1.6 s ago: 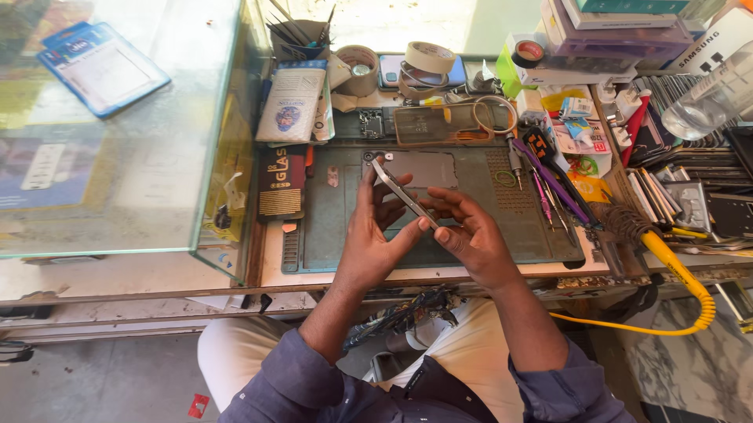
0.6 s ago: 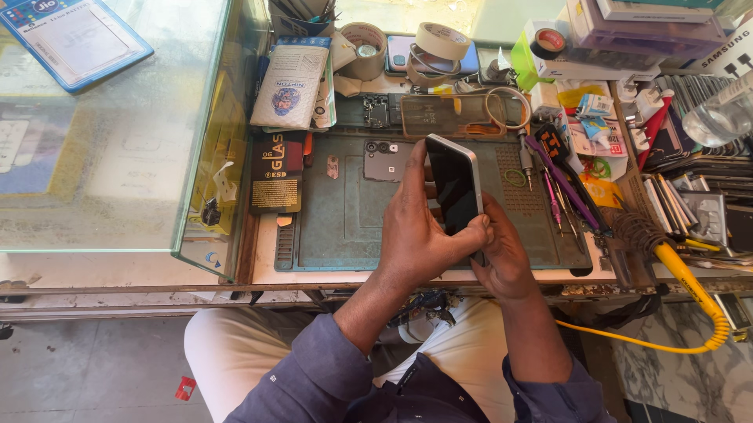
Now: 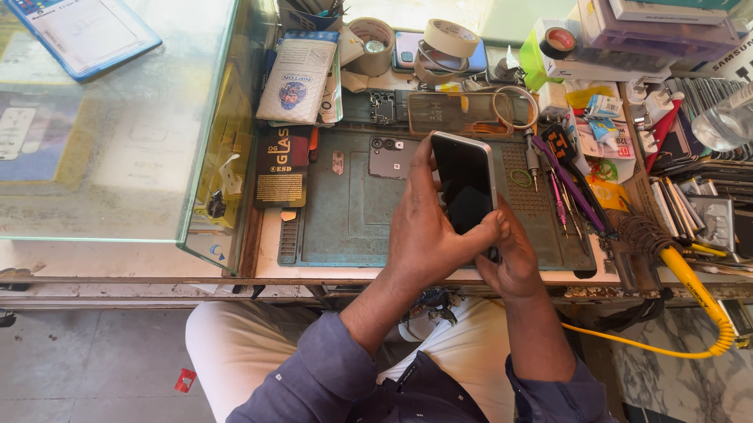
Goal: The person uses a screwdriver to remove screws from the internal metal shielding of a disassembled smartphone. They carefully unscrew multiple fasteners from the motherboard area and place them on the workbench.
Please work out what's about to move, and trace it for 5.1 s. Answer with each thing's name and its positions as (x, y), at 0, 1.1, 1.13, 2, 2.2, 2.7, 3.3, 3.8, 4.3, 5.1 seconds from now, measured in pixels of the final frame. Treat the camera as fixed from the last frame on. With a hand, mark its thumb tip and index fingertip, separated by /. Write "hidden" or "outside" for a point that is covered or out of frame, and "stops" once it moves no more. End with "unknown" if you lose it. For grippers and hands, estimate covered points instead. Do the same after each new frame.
opened smartphone with exposed internals: (466, 193) (413, 223) (414, 223) (424, 225) stops
gray precision screwdriver: (532, 160) (532, 160) (532, 160) (532, 160) (532, 160) (532, 142) (553, 140) (515, 181) (447, 203) (428, 214)
left hand: (495, 219)/(428, 133) (387, 257)/(362, 185) (386, 256)/(361, 185) (392, 254)/(364, 189) (393, 256)/(365, 188) (386, 255)/(361, 186) (381, 253)/(365, 191) (387, 257)/(369, 193) (369, 233)/(371, 189) (368, 235)/(367, 191)
right hand: (508, 228)/(479, 191) (427, 261)/(436, 194) (427, 260)/(436, 195) (517, 209)/(526, 195) (554, 201)/(562, 193) (527, 157)/(540, 154) (556, 153)/(564, 143) (510, 195)/(512, 172) (433, 221)/(465, 167) (417, 233)/(432, 183)

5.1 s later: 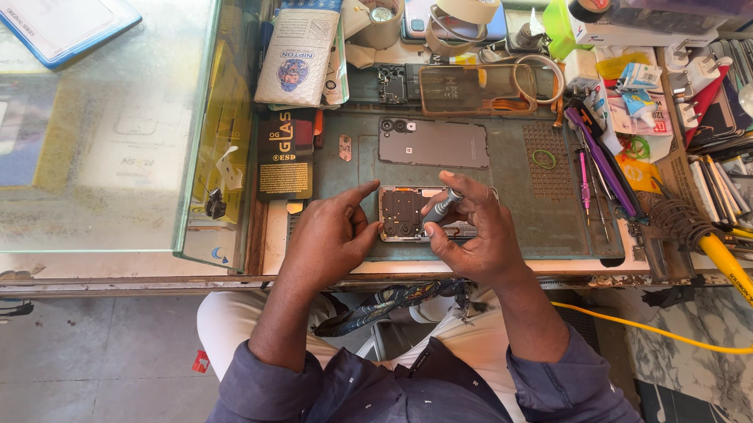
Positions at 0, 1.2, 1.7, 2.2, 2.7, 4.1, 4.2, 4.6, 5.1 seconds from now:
gray precision screwdriver: (441, 208) (439, 231) (446, 219) (435, 216) (434, 214) (434, 216) (434, 217) (434, 223) (434, 215)
right hand: (428, 228)/(445, 174) (417, 254)/(441, 210) (430, 227)/(446, 195) (439, 226)/(436, 187) (441, 221)/(437, 183) (446, 222)/(440, 182) (451, 222)/(435, 186) (454, 220)/(435, 193) (431, 228)/(438, 178)

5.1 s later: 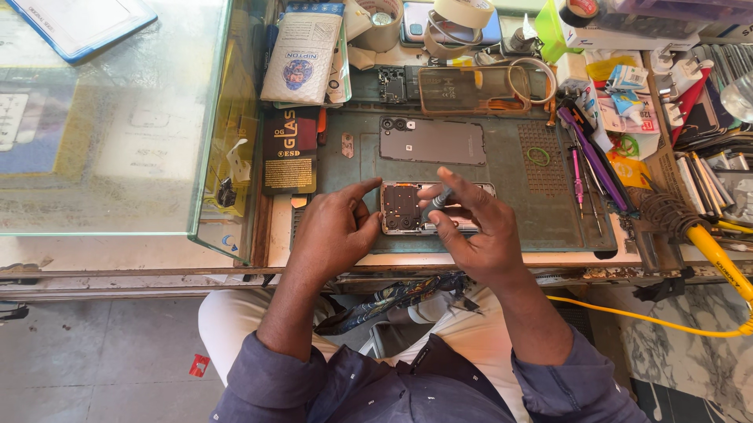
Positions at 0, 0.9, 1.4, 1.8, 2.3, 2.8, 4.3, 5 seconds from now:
gray precision screwdriver: (438, 203) (490, 112) (500, 113) (440, 201) (423, 208) (421, 214) (417, 206) (416, 208)
right hand: (433, 218)/(441, 168) (475, 118)/(484, 106) (488, 112)/(495, 104) (425, 216)/(443, 165) (409, 222)/(422, 178) (400, 233)/(416, 191) (425, 214)/(407, 181) (422, 215)/(404, 184)

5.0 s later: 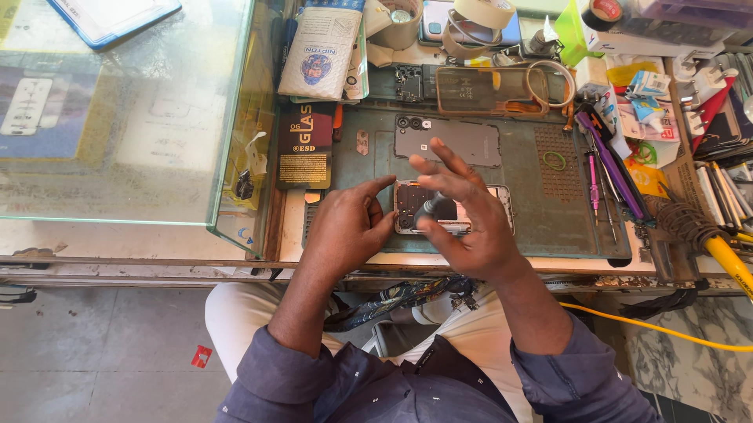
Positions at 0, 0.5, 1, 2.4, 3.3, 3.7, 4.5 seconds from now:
gray precision screwdriver: (432, 208) (429, 207) (435, 201) (435, 203) (516, 115) (511, 109) (545, 160)
right hand: (436, 215)/(421, 183) (442, 218)/(422, 181) (431, 220)/(443, 159) (430, 217)/(444, 163) (505, 113)/(514, 104) (503, 103)/(514, 103) (529, 163)/(574, 116)

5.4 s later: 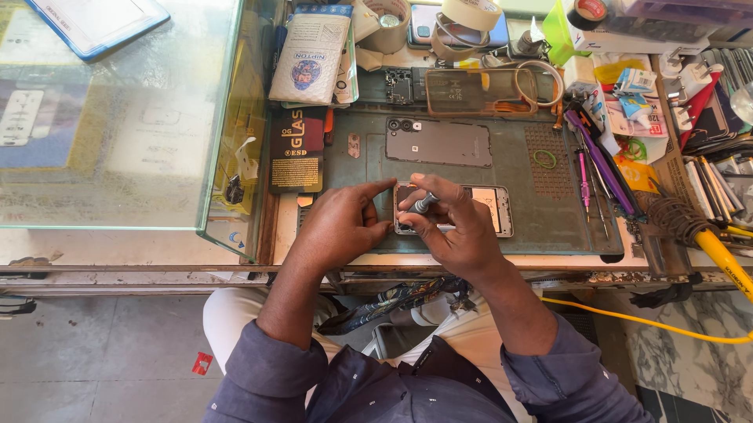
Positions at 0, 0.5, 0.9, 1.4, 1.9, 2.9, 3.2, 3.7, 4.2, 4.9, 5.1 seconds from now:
gray precision screwdriver: (421, 204) (420, 206) (409, 212) (417, 199) (418, 204) (414, 203) (415, 204) (418, 198) (494, 118) (502, 125) (472, 159)
right hand: (405, 220)/(419, 175) (405, 221)/(422, 177) (402, 226)/(398, 184) (420, 207)/(405, 165) (429, 206)/(404, 171) (420, 210)/(402, 178) (430, 204)/(401, 177) (419, 214)/(424, 148) (479, 127)/(492, 108) (487, 124)/(504, 112) (455, 173)/(478, 130)

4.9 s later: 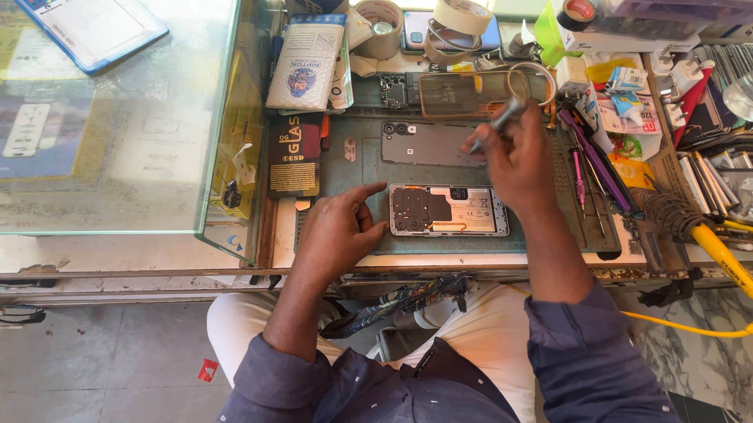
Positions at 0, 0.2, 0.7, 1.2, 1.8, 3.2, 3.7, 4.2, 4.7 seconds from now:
gray precision screwdriver: (495, 126) (465, 161) (442, 190) (422, 186) (418, 189) (416, 189) (416, 190) (414, 187) (423, 178)
right hand: (480, 126)/(496, 113) (449, 175)/(471, 132) (427, 204)/(441, 153) (411, 200)/(419, 153) (412, 203)/(404, 165) (431, 195)/(405, 153) (433, 196)/(405, 154) (423, 198)/(400, 158) (415, 198)/(425, 127)

